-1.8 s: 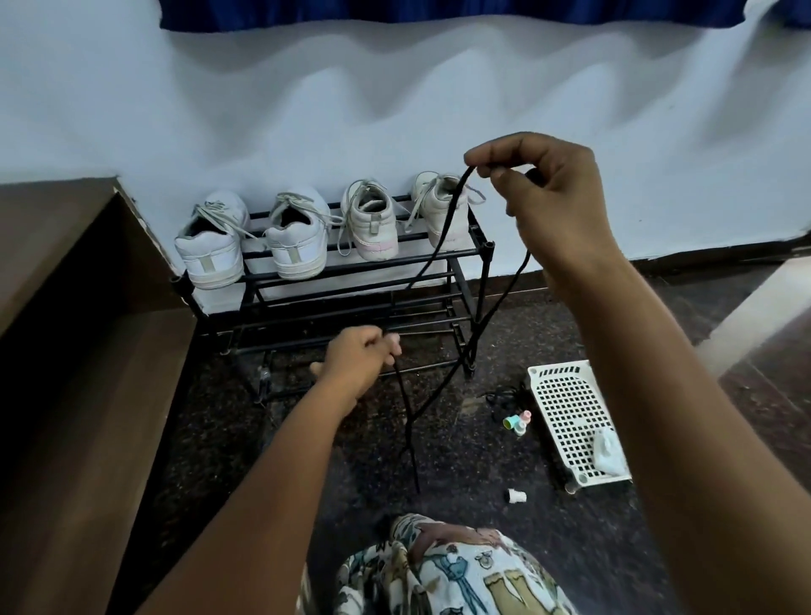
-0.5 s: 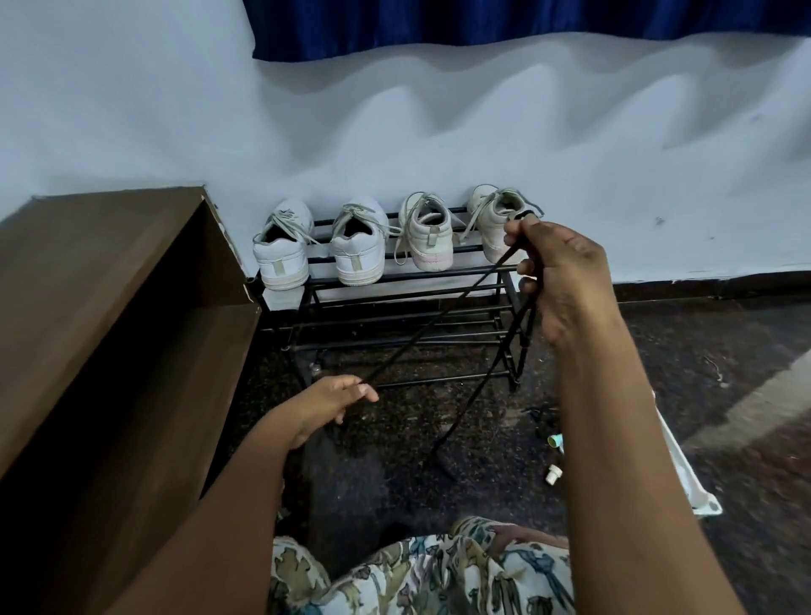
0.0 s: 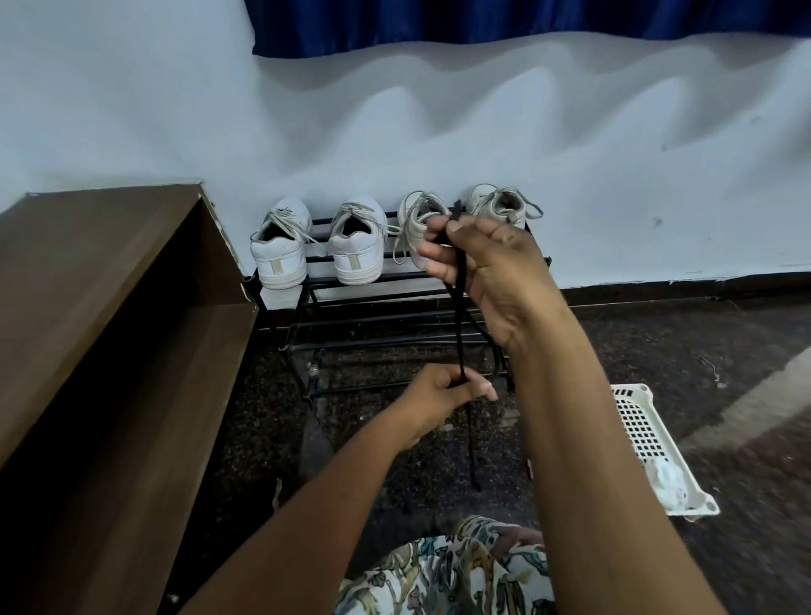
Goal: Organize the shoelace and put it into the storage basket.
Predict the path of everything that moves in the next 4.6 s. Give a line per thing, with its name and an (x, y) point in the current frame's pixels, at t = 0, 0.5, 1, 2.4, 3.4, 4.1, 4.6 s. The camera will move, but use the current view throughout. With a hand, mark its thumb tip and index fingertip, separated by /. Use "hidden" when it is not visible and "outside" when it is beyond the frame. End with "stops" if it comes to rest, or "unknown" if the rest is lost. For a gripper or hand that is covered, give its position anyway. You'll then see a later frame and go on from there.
black shoelace: (459, 311) (483, 332) (396, 382) (430, 298) (429, 320) (386, 319) (389, 318)
left hand: (487, 381)/(494, 395) (410, 338)/(395, 378) (405, 335)/(398, 361) (384, 316)/(387, 341) (425, 323)/(436, 331) (381, 284)/(394, 284) (388, 290)/(398, 284)
right hand: (447, 225)/(439, 228) (517, 302)/(520, 279) (409, 336)/(400, 339) (497, 262)/(490, 259) (451, 284)/(442, 281) (388, 337)/(394, 349) (387, 334)/(391, 343)

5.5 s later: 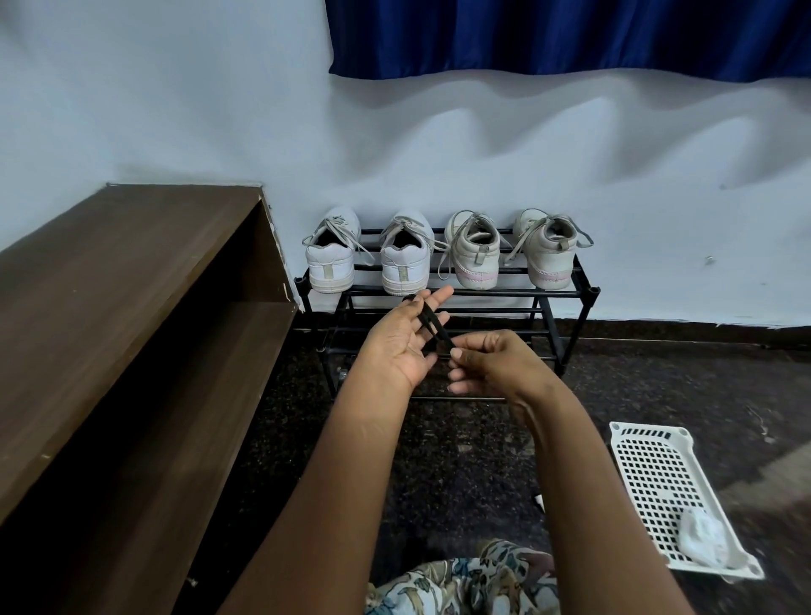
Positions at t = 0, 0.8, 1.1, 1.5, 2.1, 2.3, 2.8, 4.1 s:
black shoelace: (435, 325) (452, 325) (460, 331) (430, 356) (453, 361) (445, 367) (440, 367) (441, 320)
left hand: (424, 302)/(436, 292) (288, 327)/(286, 309) (272, 303)/(275, 297) (428, 302)/(437, 286) (451, 335)/(459, 264) (447, 321)/(452, 254) (448, 321)/(463, 260) (430, 302)/(434, 256)
right hand: (449, 352)/(437, 352) (613, 325)/(599, 315) (631, 349)/(622, 320) (448, 349)/(426, 331) (460, 341)/(435, 319) (465, 341)/(442, 309) (448, 325)/(432, 289) (446, 314)/(444, 327)

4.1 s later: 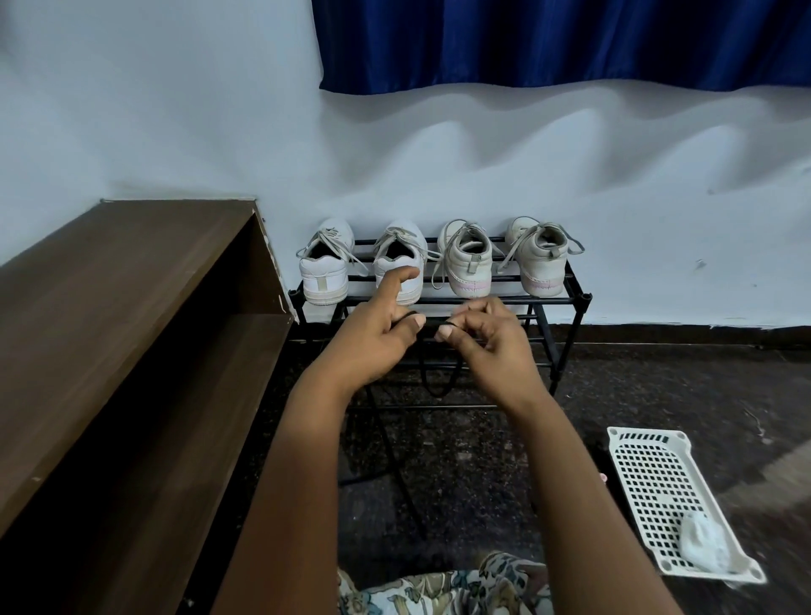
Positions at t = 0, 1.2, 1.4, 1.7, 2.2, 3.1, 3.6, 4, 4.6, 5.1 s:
black shoelace: (432, 332) (454, 301) (428, 291) (410, 306) (408, 340) (422, 394) (407, 380) (384, 375) (405, 355) (463, 373)
left hand: (421, 315)/(424, 269) (379, 280)/(376, 312) (357, 236)/(364, 267) (336, 179)/(350, 225) (342, 283)/(365, 303) (397, 308)/(402, 329) (352, 300)/(354, 313) (288, 298)/(297, 314) (372, 349)/(375, 340) (445, 328)/(445, 348)
right hand: (437, 326)/(436, 339) (550, 291)/(533, 323) (501, 311)/(469, 318) (420, 322)/(419, 389) (426, 320)/(446, 362) (416, 338)/(421, 370) (401, 361)/(391, 367) (407, 376)/(404, 386) (424, 343)/(424, 371) (446, 331)/(438, 358)

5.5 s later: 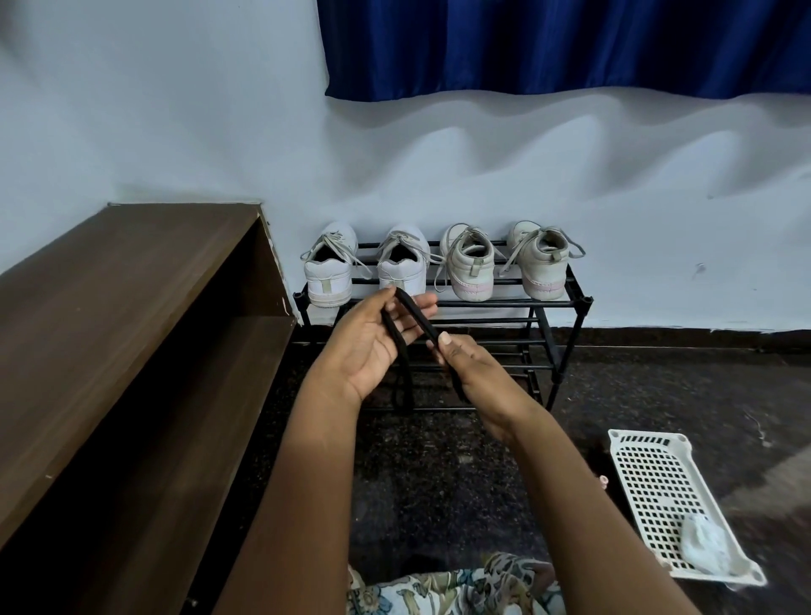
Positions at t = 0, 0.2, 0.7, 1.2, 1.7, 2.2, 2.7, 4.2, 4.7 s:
black shoelace: (418, 323) (406, 342) (382, 338) (383, 338) (466, 381) (591, 447) (645, 455) (652, 456) (652, 456)
black shoelace: (580, 459) (580, 459) (580, 459) (580, 459) hidden hidden hidden (573, 456) (550, 454)
left hand: (399, 287)/(414, 306) (381, 276)/(379, 300) (356, 275)/(358, 297) (341, 293)/(343, 317) (421, 375)/(431, 387) (561, 439)/(564, 442) (618, 453)/(617, 452) (539, 453)/(541, 452) (494, 461)/(495, 459)
right hand: (437, 333)/(422, 358) (426, 340)/(395, 358) (403, 348)/(390, 365) (421, 340)/(413, 345) (500, 376)/(503, 382) (626, 457)/(619, 451) (674, 460)/(677, 458) (584, 446)/(582, 441) (551, 448)/(553, 447)

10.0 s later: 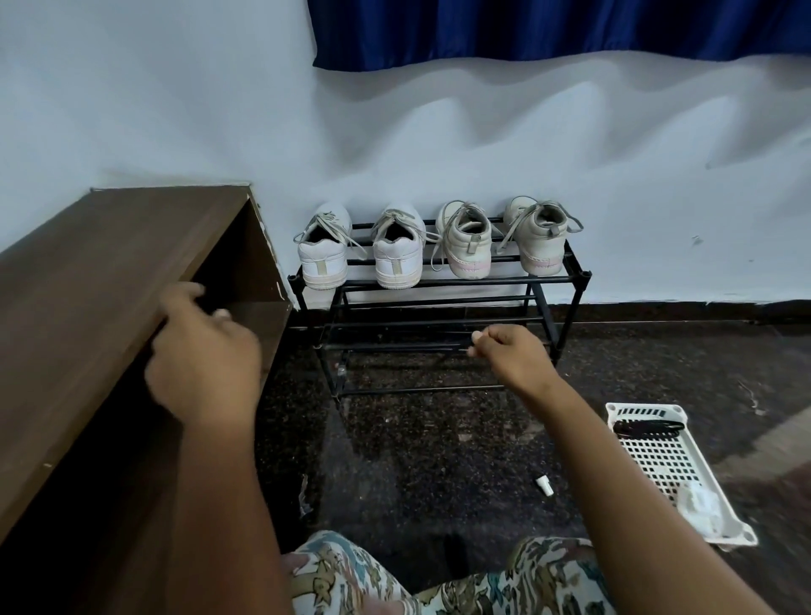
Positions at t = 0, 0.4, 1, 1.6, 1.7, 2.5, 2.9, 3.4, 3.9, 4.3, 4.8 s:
black shoelace: (367, 342) (422, 396) (411, 404) (438, 409) (445, 404) (357, 329) (324, 364) (426, 412) (394, 344) (402, 345) (420, 403)
left hand: (221, 312)/(208, 291) (406, 356)/(414, 340) (424, 350)/(429, 317) (418, 350)/(415, 344) (415, 345)/(412, 341) (218, 274)/(207, 274) (202, 320)/(208, 309) (405, 363)/(418, 358) (334, 345)/(346, 341) (309, 349)/(320, 343) (355, 354)/(364, 356)
right hand: (473, 331)/(471, 358) (414, 352)/(414, 348) (426, 342)/(427, 340) (420, 342)/(417, 348) (421, 334)/(414, 348) (445, 356)/(451, 384) (473, 375)/(488, 397) (404, 364)/(416, 388) (442, 343)/(441, 367) (487, 337)/(470, 337) (440, 341)/(434, 336)

